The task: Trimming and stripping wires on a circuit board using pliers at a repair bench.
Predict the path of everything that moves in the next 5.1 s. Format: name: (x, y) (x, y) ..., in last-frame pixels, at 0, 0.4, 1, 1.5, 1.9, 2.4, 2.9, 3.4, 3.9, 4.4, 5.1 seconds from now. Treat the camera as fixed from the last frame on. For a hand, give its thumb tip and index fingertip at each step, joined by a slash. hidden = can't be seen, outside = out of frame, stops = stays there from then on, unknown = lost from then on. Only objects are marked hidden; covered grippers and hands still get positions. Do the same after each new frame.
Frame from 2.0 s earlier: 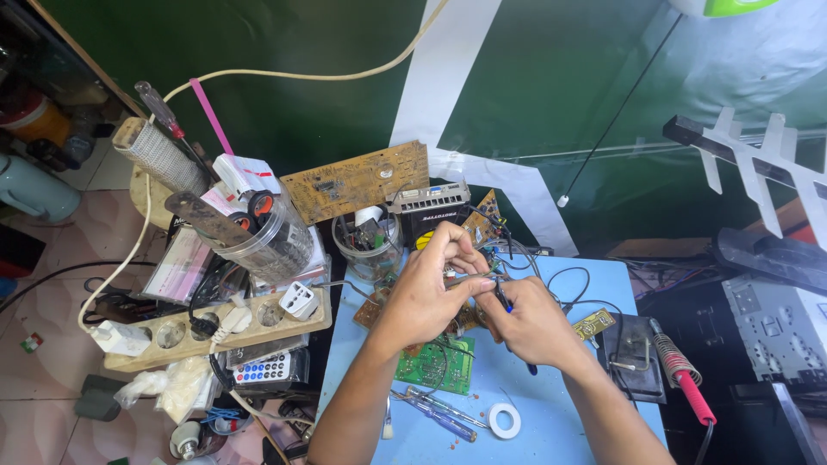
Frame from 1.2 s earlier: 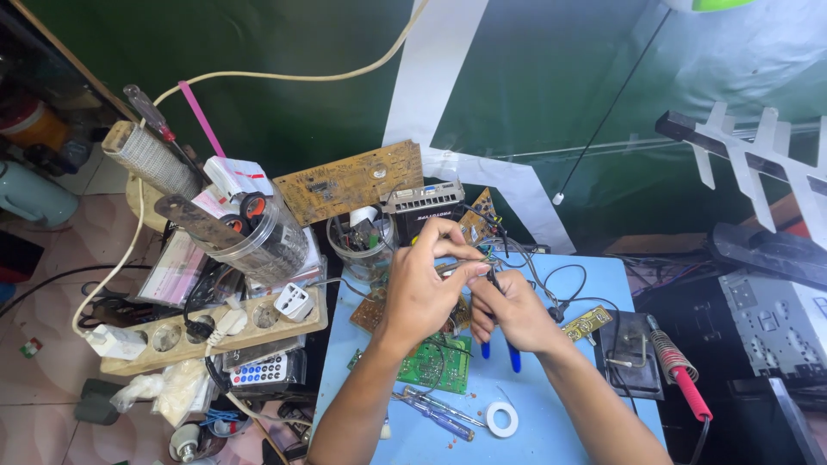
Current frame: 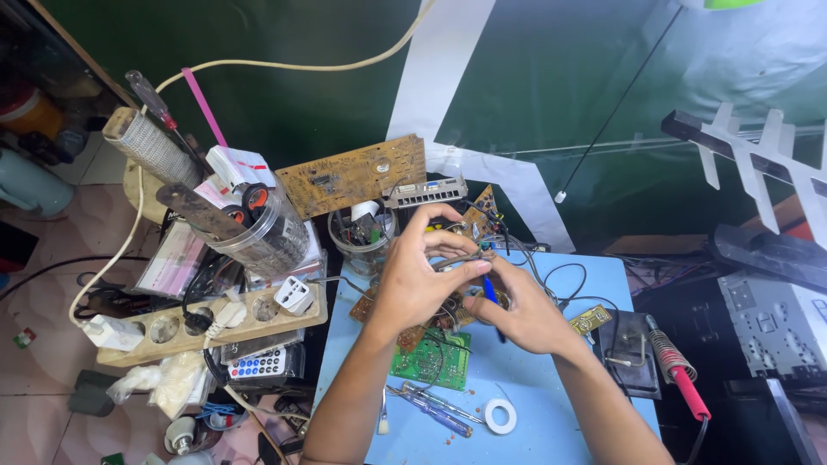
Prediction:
blue-handled cutting pliers: (490, 288) (478, 282) (472, 287) (473, 286) (477, 281) (480, 283) (485, 285) (487, 284) (494, 276) (490, 270) (496, 265)
left hand: (483, 271)/(462, 220) (446, 257)/(457, 256) (451, 261)/(461, 257) (455, 262)/(462, 258) (456, 261)/(463, 257) (458, 262)/(464, 257) (475, 288)/(465, 267) (479, 282)/(471, 266) (491, 280)/(482, 258) (486, 273)/(477, 248) (452, 261)/(450, 257)
right hand: (474, 301)/(462, 268) (462, 278)/(461, 291) (458, 287)/(456, 316) (461, 283)/(457, 309) (464, 285)/(465, 313) (466, 285)/(469, 318) (472, 285)/(479, 309) (476, 278)/(480, 298) (478, 262)/(473, 275) (481, 271)/(477, 261) (467, 257)/(490, 283)

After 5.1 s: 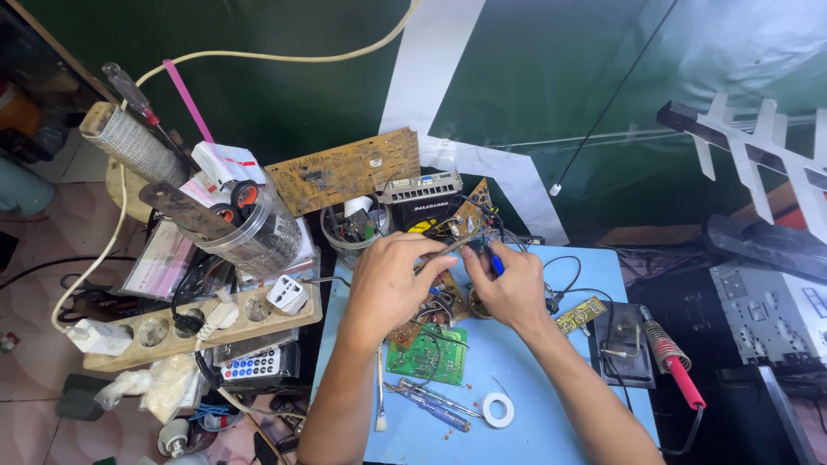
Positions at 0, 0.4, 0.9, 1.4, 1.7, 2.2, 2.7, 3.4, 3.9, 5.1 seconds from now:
blue-handled cutting pliers: (494, 260) (490, 263) (486, 264) (486, 265) (486, 267) (489, 268) (499, 262) (494, 278) (489, 289) (535, 282)
left hand: (450, 257)/(448, 252) (461, 253)/(459, 250) (459, 253)/(462, 240) (462, 245)/(463, 240) (462, 246)/(468, 241) (469, 253)/(470, 246) (466, 244)/(470, 244) (478, 272)/(477, 218) (463, 250)/(458, 207) (464, 259)/(471, 250)
right hand: (464, 252)/(488, 278) (463, 254)/(488, 282) (459, 261)/(485, 286) (460, 269)/(484, 304) (460, 273)/(481, 307) (466, 260)/(490, 301) (471, 264)/(501, 294) (493, 288)/(504, 286) (488, 304)/(497, 286) (537, 299)/(535, 287)

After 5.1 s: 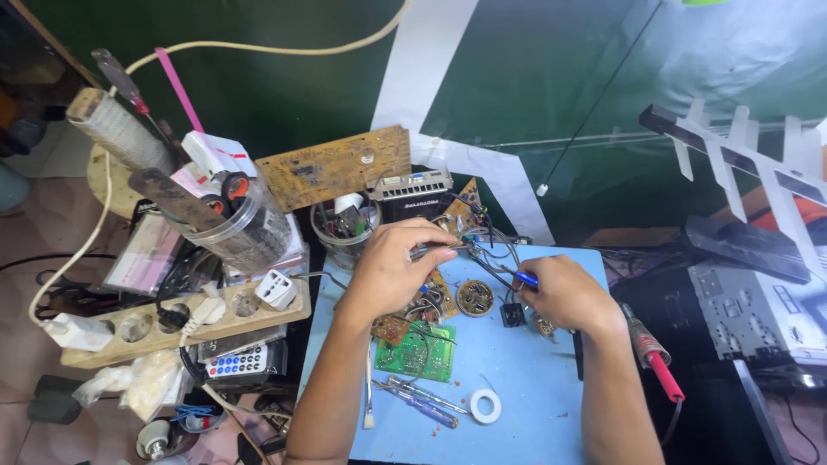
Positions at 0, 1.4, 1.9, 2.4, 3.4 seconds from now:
blue-handled cutting pliers: (521, 278) (505, 263) stops
bundle of thin wires: (439, 247) (437, 233) (447, 237) (445, 234) (452, 233)
left hand: (452, 251)/(459, 243) (441, 235)/(438, 227) (459, 244)/(457, 223) (459, 237)/(457, 228) (464, 231)/(461, 220)
right hand: (522, 293)/(520, 283) (478, 263)/(488, 262) (479, 263)/(493, 264) (471, 268)/(490, 278) (468, 273)/(503, 284)

